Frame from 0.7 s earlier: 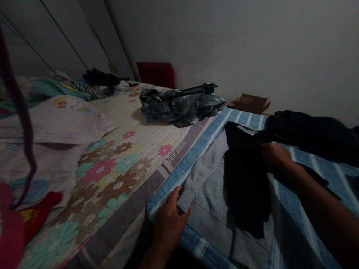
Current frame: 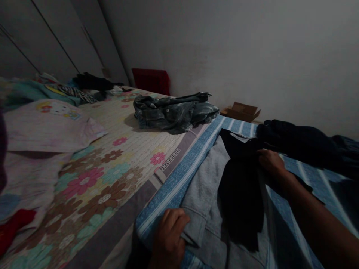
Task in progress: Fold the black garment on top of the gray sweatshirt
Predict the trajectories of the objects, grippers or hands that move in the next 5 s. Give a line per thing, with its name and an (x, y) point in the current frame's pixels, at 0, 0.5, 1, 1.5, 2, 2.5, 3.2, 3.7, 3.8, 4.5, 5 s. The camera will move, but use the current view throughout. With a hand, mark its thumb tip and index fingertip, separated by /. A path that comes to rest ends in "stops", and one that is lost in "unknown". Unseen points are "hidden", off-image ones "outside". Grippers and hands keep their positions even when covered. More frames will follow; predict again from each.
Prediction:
left hand: (175, 242)/(192, 225) (182, 234)/(192, 228) (191, 234)/(190, 234) (186, 232)/(181, 236) (175, 242)/(184, 221) (172, 235)/(179, 233) (167, 239)/(169, 246) (166, 240)/(165, 248) (167, 241)/(166, 247) (172, 238)/(168, 242) (170, 238)/(168, 243)
right hand: (262, 157)/(256, 155) (263, 159)/(258, 156) (265, 160)/(259, 157) (245, 165)/(239, 157) (212, 216)/(206, 218) (196, 245)/(196, 241) (185, 239)/(182, 230) (184, 225)/(182, 222) (184, 224)/(182, 222) (184, 220)/(182, 214) (188, 241)/(188, 244)

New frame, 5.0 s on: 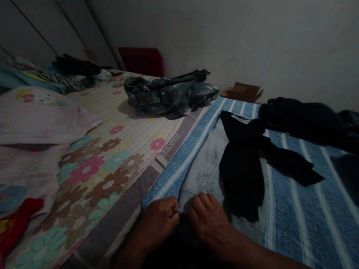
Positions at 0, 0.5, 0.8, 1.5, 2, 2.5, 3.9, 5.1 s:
gray sweatshirt with black sleeves: (237, 164) (236, 164) (234, 161) (232, 160) (230, 158) (230, 156) (233, 161) (236, 162)
left hand: (173, 215)/(172, 219) (172, 189)/(175, 193) (197, 180)/(206, 172) (211, 191)/(209, 175) (223, 143)/(217, 134) (231, 131)/(221, 124) (221, 150)/(218, 141) (206, 175)/(210, 164)
right hand: (190, 216)/(191, 218) (180, 217)/(187, 217) (196, 204)/(198, 207) (232, 143)/(227, 144) (230, 144)/(225, 142) (231, 145)/(224, 140) (266, 159)/(261, 160) (268, 177)/(261, 176)

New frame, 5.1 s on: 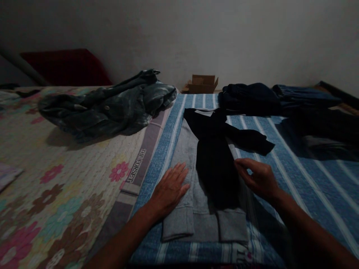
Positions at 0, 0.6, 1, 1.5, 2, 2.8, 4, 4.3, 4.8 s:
gray sweatshirt with black sleeves: (210, 161) (209, 160) (206, 160) (205, 154) (205, 151) (205, 149) (208, 160) stops
left hand: (188, 185)/(188, 171) (194, 207)/(195, 183) (194, 216)/(198, 192) (193, 131)/(191, 126) (195, 129)/(192, 121) (195, 128)/(189, 123) unknown
right hand: (239, 166)/(233, 167) (227, 173)/(222, 173) (232, 170)/(227, 169) (207, 136)/(202, 140) (182, 118)/(178, 119) (178, 119)/(177, 118) (185, 124)/(187, 126) (186, 137)/(187, 134) (180, 143)/(181, 133)

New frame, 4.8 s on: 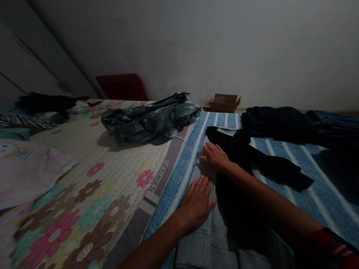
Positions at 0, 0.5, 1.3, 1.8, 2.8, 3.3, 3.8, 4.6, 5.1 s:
gray sweatshirt with black sleeves: (232, 183) (233, 183) (230, 183) (228, 180) (228, 178) (230, 174) stops
left hand: (215, 199)/(213, 183) (221, 231)/(216, 200) (212, 244)/(213, 213) (214, 178)/(217, 168) (226, 143)/(225, 144) (226, 144)/(225, 145) (229, 151)/(227, 144) (222, 155)/(225, 154) (222, 156)/(224, 155)
right hand: (201, 158)/(203, 148) (199, 165)/(202, 154) (204, 174)/(205, 161) (287, 159)/(292, 159) (288, 162)/(292, 173) (297, 155)/(300, 158) (309, 163)/(309, 160) (323, 153)/(321, 157) (335, 150)/(331, 153)

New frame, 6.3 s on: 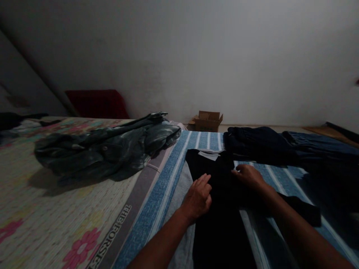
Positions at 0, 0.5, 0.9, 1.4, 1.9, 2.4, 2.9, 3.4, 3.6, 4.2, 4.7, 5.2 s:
gray sweatshirt with black sleeves: (214, 214) (214, 213) (215, 214) (215, 215) (212, 212) (213, 210) (214, 210) (214, 210) (214, 210) (215, 206) stops
left hand: (206, 197)/(211, 193) (207, 197)/(212, 194) (207, 198)/(213, 194) (207, 198)/(213, 195) (208, 194)/(218, 193) (213, 197)/(228, 190) (213, 196)/(228, 189) (217, 196)/(230, 189) (220, 195)/(230, 192) (240, 185)/(242, 178) (250, 194)/(245, 179) (254, 195)/(254, 182)
right hand: (234, 171)/(237, 173) (233, 162)/(233, 165) (234, 164)/(235, 167) (234, 167)/(238, 173) (261, 184)/(267, 185) (277, 188)/(282, 189) (285, 183)/(286, 182) (310, 201)/(315, 203) (306, 202)/(317, 205) (310, 211)/(308, 208) (305, 213)/(304, 217) (310, 213)/(316, 223)

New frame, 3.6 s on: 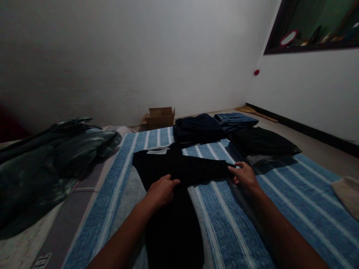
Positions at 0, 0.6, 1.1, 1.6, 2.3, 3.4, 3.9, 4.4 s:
gray sweatshirt with black sleeves: (167, 207) (167, 203) (168, 202) (167, 203) (167, 203) (170, 215) stops
left hand: (169, 190)/(180, 183) (188, 173)/(191, 166) (196, 177)/(193, 166) (198, 176)/(199, 166) (211, 179)/(207, 167) (224, 184)/(214, 167) (211, 177)/(205, 166) (175, 183)/(169, 173)
right hand: (228, 166)/(234, 165) (229, 171)/(230, 169) (227, 174)/(228, 176) (230, 172)/(234, 178) (231, 168)/(237, 176) (231, 178)/(231, 171) (230, 173)/(234, 167) (230, 171)/(234, 164)

